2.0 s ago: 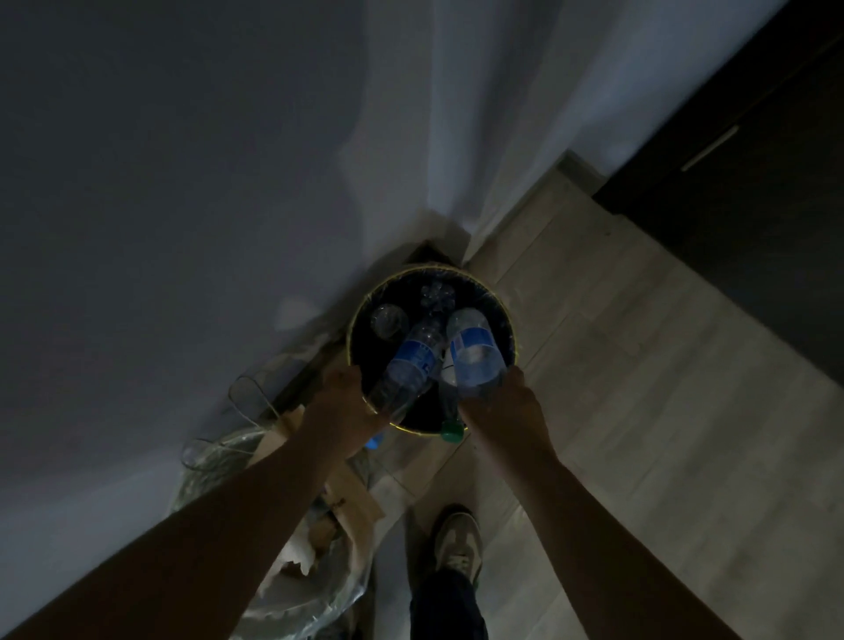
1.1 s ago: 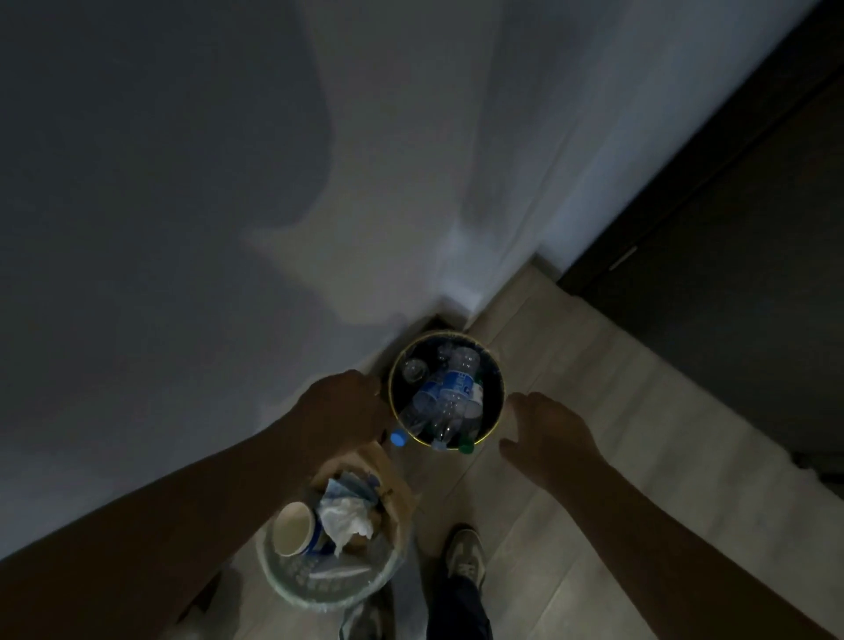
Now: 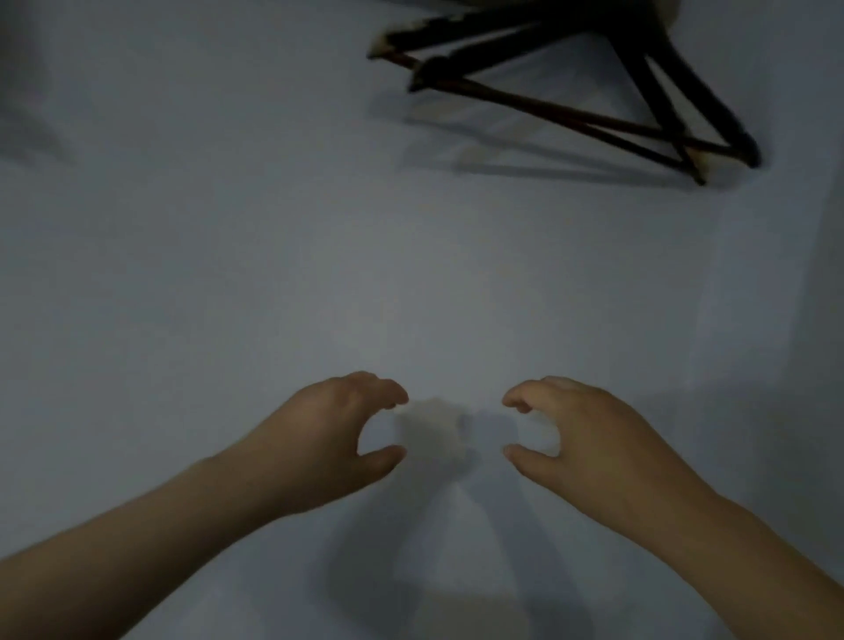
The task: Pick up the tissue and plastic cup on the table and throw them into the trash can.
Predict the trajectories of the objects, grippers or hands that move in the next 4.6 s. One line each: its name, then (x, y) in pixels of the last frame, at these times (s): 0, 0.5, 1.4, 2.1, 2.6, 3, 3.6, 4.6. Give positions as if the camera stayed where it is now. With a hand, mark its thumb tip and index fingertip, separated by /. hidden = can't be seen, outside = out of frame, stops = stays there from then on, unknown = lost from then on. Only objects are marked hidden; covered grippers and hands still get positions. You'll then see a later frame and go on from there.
left hand: (411, 447)/(419, 393) outside unknown
right hand: (498, 441)/(491, 395) outside unknown

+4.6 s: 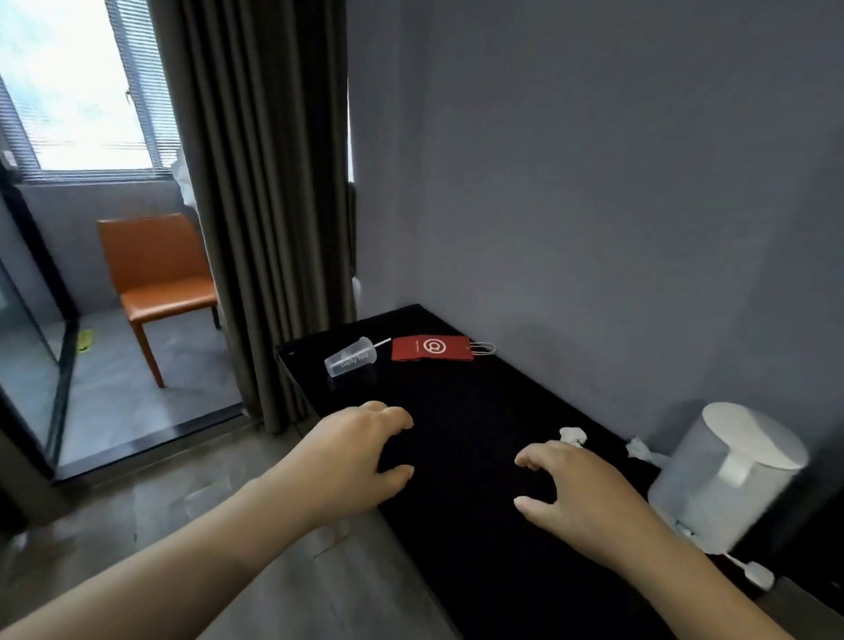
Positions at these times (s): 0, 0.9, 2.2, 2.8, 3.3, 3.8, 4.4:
long crumpled white tissue: (642, 451) (642, 451) (645, 447) (598, 447) (586, 421) (548, 418) (472, 373)
small crumpled white tissue: (572, 437) (572, 437) (572, 437) (572, 437) (569, 433) (540, 430) (468, 385)
left hand: (421, 461)/(423, 411) (451, 361)/(470, 344) (530, 392)/(539, 385) (524, 392)/(533, 385) (518, 390)/(526, 384) (491, 382)/(497, 376) (412, 366)/(417, 361)
right hand: (510, 495)/(507, 456) (502, 410)/(519, 395) (617, 441)/(638, 443) (600, 456)/(616, 449) (568, 429)/(594, 422) (538, 423)/(547, 415) (462, 378)/(470, 368)

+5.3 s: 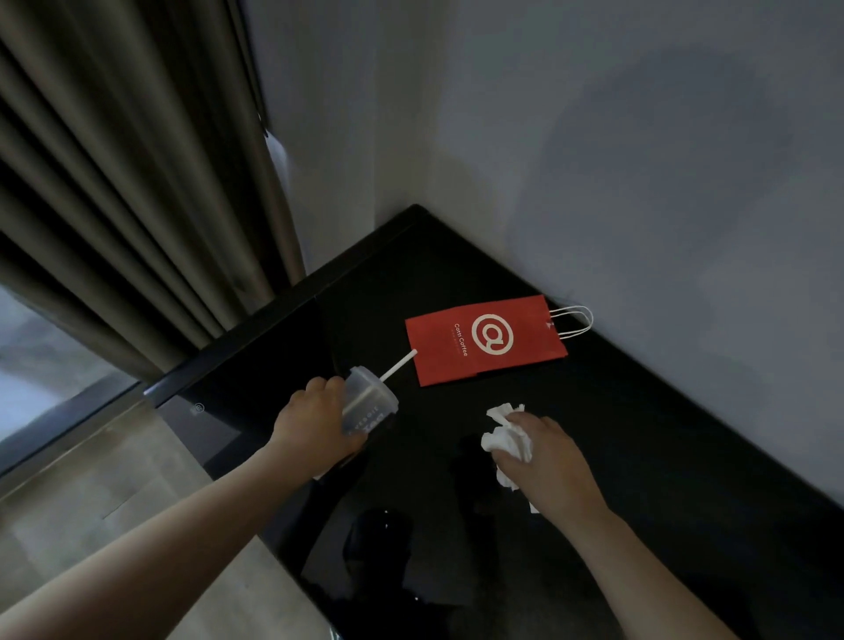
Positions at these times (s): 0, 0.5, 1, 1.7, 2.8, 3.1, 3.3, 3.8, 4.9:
long crumpled white tissue: (509, 426) (514, 426) (567, 429) (615, 440) (642, 457) (669, 470) (718, 498) outside hidden
small crumpled white tissue: (505, 446) (511, 443) (566, 442) (614, 449) (650, 461) (684, 478) (739, 512) outside hidden
clear plastic cup with straw: (353, 413) (369, 409) (443, 350) (498, 334) (505, 362) (522, 375) (548, 393) (671, 448) hidden
left hand: (367, 428)/(342, 380) (380, 434)/(356, 388) (453, 376)/(430, 335) (504, 361)/(488, 322) (516, 388)/(498, 340) (534, 406)/(515, 355) (562, 430)/(540, 371) (678, 497)/(664, 430) unknown
right hand: (495, 449)/(500, 411) (501, 448)/(507, 412) (552, 447)/(559, 412) (596, 455)/(609, 424) (629, 459)/(631, 440) (654, 471)/(654, 470) (699, 497)/(696, 491) outside unknown

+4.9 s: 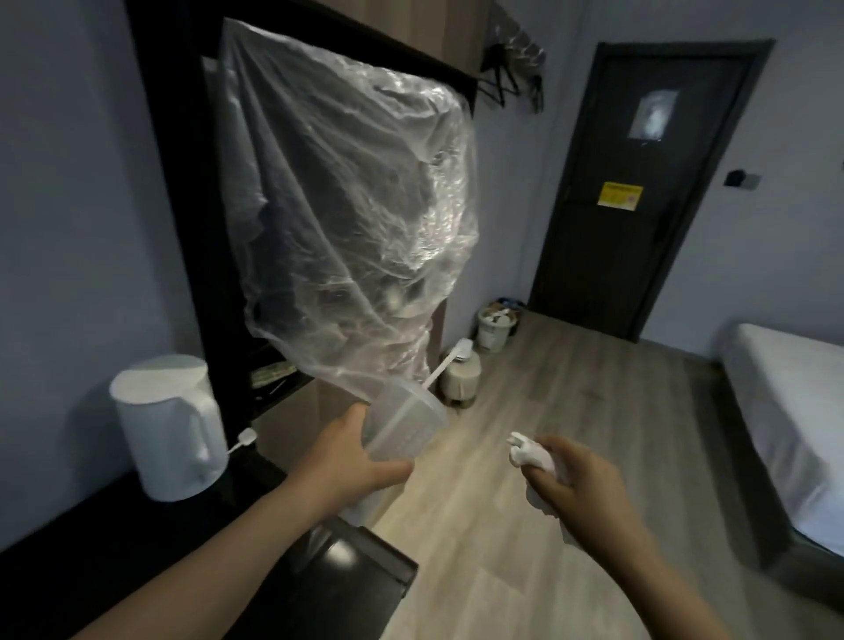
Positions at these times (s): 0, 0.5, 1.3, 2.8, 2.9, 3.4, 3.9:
long crumpled white tissue: (530, 454) (659, 388) (657, 295) (570, 240) (568, 239) (549, 239) (532, 251)
small crumpled white tissue: (529, 459) (659, 390) (657, 295) (570, 241) (568, 240) (549, 239) (532, 250)
clear plastic cup with straw: (394, 434) (551, 370) (594, 284) (531, 244) (529, 242) (514, 244) (502, 255)
left hand: (413, 461)/(380, 423) (562, 388)/(534, 374) (600, 295)/(583, 292) (534, 250)/(523, 247) (533, 247)/(520, 245) (517, 245)/(505, 246) (505, 257)/(495, 259)
right hand: (521, 461)/(529, 482) (648, 392)/(651, 403) (649, 302)/(651, 304) (569, 244)/(567, 243) (568, 244)/(565, 242) (548, 241)/(549, 241) (532, 250)/(532, 251)

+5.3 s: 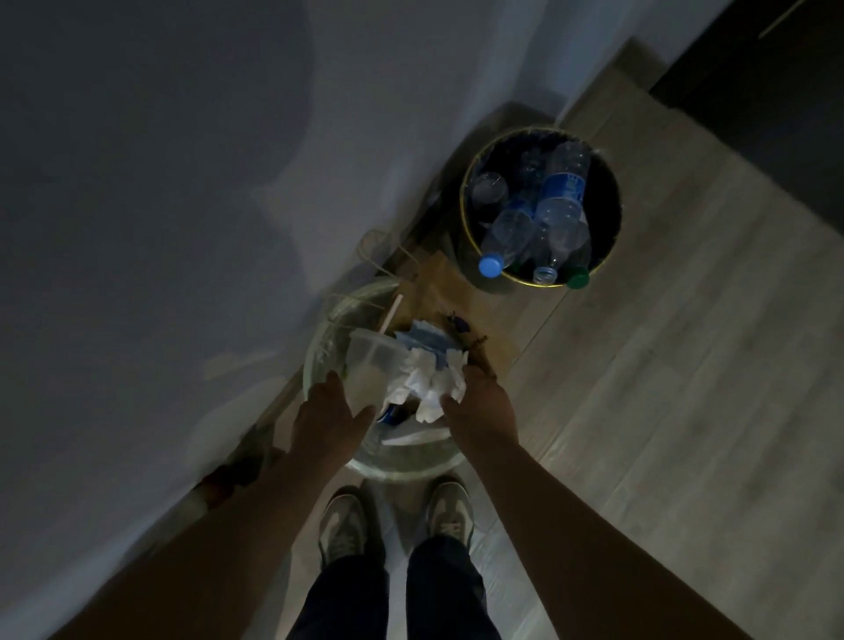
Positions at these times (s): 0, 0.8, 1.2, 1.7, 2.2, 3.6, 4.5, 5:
clear plastic cup with straw: (365, 376) (351, 442) (351, 442) hidden hidden hidden hidden hidden

